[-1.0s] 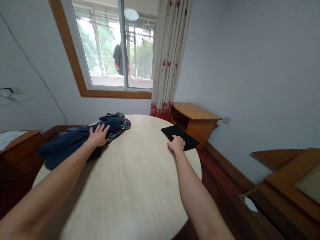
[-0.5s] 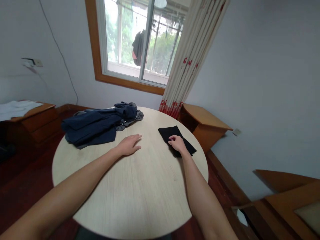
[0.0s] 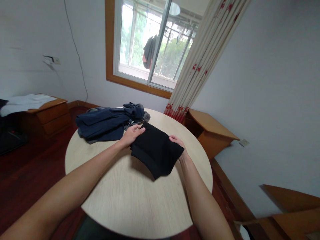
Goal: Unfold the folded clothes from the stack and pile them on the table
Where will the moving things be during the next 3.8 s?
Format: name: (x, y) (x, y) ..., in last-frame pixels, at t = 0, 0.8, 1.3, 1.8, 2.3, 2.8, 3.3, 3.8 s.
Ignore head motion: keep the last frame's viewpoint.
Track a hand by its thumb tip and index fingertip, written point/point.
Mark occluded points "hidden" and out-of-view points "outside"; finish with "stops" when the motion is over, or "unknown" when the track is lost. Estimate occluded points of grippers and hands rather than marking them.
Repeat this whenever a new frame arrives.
black shirt with striped cuffs: (156, 151) (151, 149) (149, 153) (145, 155) (152, 151) (151, 161) (151, 173) (154, 175)
left hand: (145, 129)/(144, 130) (130, 147)/(135, 146) (137, 127)/(135, 127) (143, 149)/(143, 137) (139, 135)/(138, 136) (128, 121)/(128, 123) (144, 157)/(149, 145) (150, 161)/(154, 151)

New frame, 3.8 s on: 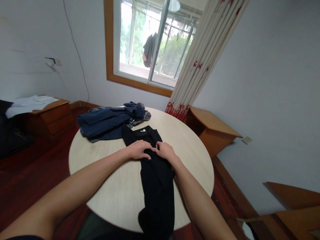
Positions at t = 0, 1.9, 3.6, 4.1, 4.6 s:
black shirt with striped cuffs: (155, 173) (153, 143) hidden hidden (123, 110)
left hand: (150, 160)/(155, 150) (99, 106)/(100, 106) unknown

